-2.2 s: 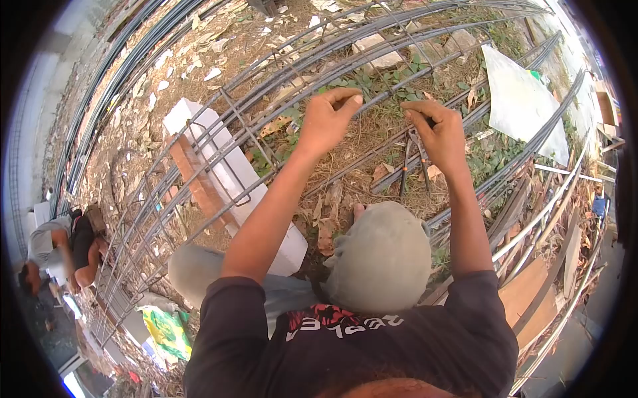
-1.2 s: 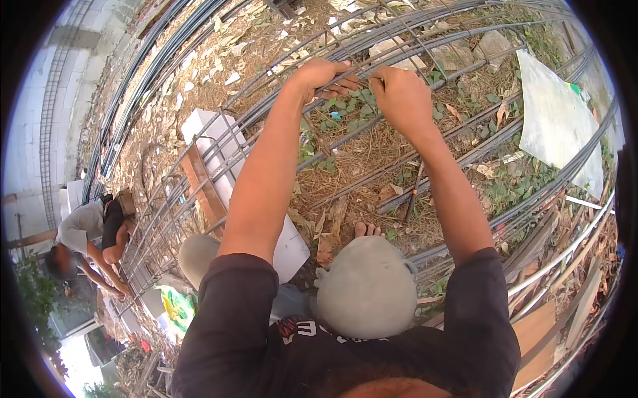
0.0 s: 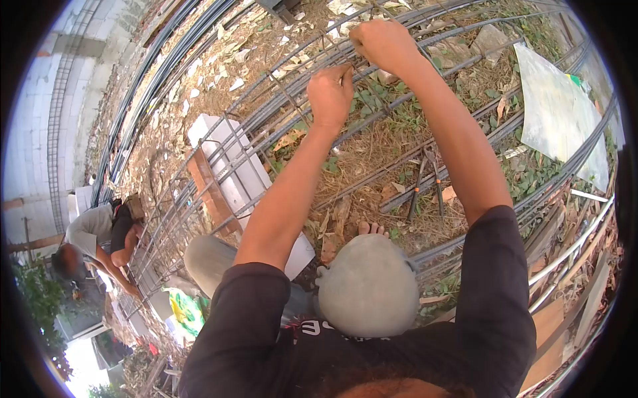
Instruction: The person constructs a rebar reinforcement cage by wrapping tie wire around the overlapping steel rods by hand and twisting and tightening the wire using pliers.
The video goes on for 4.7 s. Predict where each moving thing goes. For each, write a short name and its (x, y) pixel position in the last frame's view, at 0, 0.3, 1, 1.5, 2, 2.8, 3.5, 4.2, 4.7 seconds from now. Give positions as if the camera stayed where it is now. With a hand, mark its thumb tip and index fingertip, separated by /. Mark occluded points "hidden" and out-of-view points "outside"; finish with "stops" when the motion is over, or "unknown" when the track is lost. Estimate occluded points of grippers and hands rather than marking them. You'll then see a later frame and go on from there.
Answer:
short thin tie wire: (351, 55) (351, 58) (356, 69) (357, 69) (357, 70) (350, 70) (348, 63) (345, 72) (312, 58)
left hand: (350, 70)/(347, 65) (350, 73)/(346, 67) (350, 73)/(347, 68) (350, 73)/(346, 67) (349, 71)/(345, 67) (349, 73)/(347, 71) (349, 72)/(350, 67) (347, 74)/(345, 65) (312, 68)/(311, 66)
right hand: (362, 44)/(364, 45) (357, 51)/(363, 49) (388, 77)/(381, 62) (388, 79)/(377, 62) (390, 82)/(387, 75) (413, 164)/(418, 164) (364, 66)/(369, 65) (336, 9)/outside (407, 205)/(441, 189)

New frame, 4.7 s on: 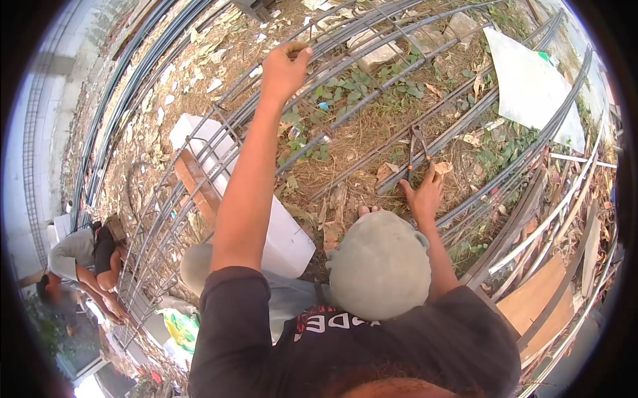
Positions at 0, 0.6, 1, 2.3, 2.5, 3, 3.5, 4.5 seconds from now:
pliers with black and orange handles: (418, 151) (436, 166) (445, 68) (388, 62) (374, 38) (376, 25) (356, 24) (401, 31)
short thin tie wire: (310, 42) hidden hidden (344, 54) (330, 54) (338, 53) (327, 54) hidden
left hand: (312, 51)/(308, 51) (347, 37)/(340, 47) (346, 34)/(336, 42) (351, 31)/(347, 49) (352, 26)/(348, 44) (353, 29)/(349, 49) (353, 28)/(346, 44) (349, 42)/(347, 50)
right hand: (404, 183)/(435, 164) (434, 176)/(428, 164) (476, 90)/(466, 80) (404, 90)/(403, 58) (380, 37)/(363, 20) (379, 29)/(387, 23) (365, 15)/(346, 7) (400, 33)/(401, 21)

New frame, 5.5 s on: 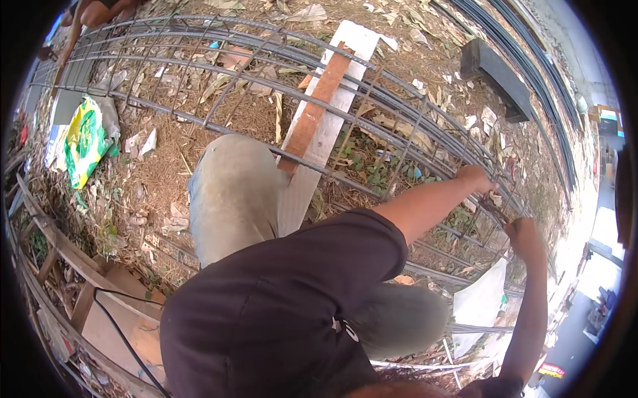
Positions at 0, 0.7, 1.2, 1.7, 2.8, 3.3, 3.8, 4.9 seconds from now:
pliers with black and orange handles: (498, 215) (498, 229) (506, 253) (506, 262) hidden hidden (488, 245) (514, 231)
left hand: (496, 188)/(477, 182) (481, 224)/(479, 205) (463, 207)/(459, 224) (490, 224)/(485, 198) unknown
right hand: (509, 228)/(516, 230) (507, 244)/(510, 239) (489, 251)/(501, 248) (497, 279)/(501, 262) unknown

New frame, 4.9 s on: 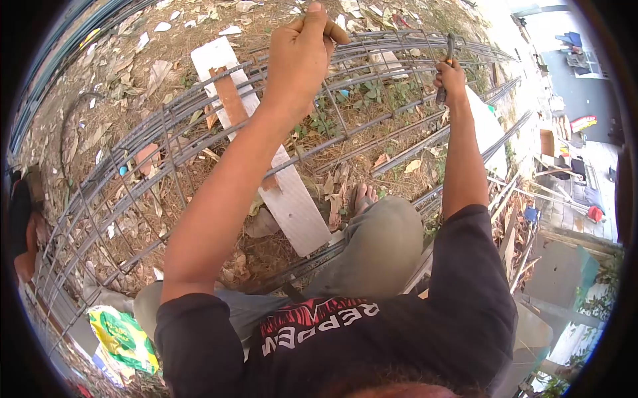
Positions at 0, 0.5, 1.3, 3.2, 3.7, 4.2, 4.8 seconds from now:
pliers with black and orange handles: (448, 65) (452, 77) (440, 69) hidden (432, 114) (414, 101) (392, 86)
right hand: (437, 64)/(440, 61) (469, 93)/(462, 86) (449, 66)/(446, 57) unknown

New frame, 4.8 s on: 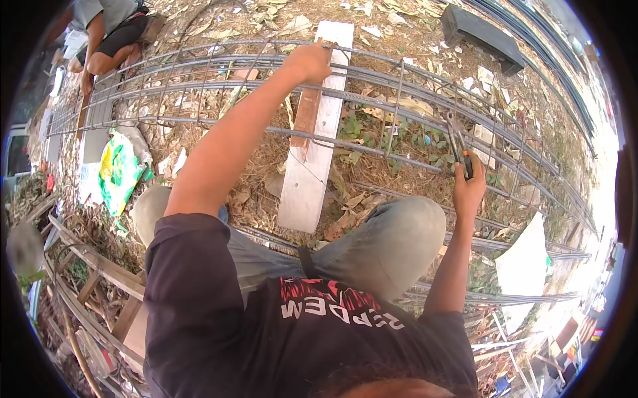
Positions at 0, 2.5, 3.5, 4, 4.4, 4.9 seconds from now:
pliers with black and orange handles: (460, 145) (451, 165) stops
long thin tie wire: (304, 159) hidden (247, 47) (235, 52) (233, 59) (209, 67)

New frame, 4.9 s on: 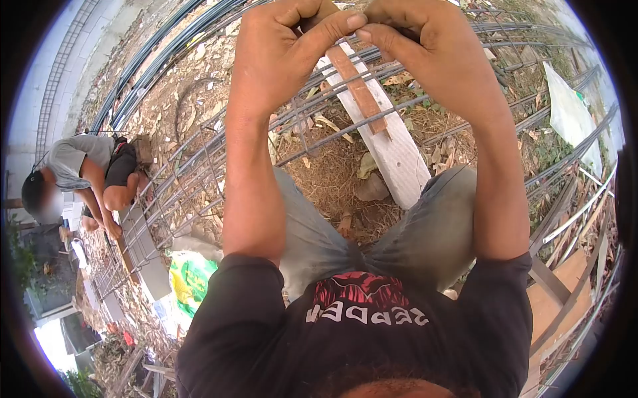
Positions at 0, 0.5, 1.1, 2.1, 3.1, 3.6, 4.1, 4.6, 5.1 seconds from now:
long thin tie wire: (361, 26) (350, 48) (421, 76) (411, 142) (404, 127) (397, 117) stops
left hand: (354, 18)/(342, 30) (332, 30)/(313, 63) (404, 69)/(381, 85) (396, 107)/(380, 110) (370, 71)/(347, 33) (402, 109)/(375, 109) (397, 111)/(372, 103) (396, 111)/(377, 106) (390, 106)/(380, 103)
right hand: (378, 36)/(373, 27) (388, 59)/(365, 44) (450, 93)/(440, 82) (420, 149)/(415, 148) (413, 136)/(408, 132) (406, 126)/(400, 121) (404, 123)/(397, 121) stops

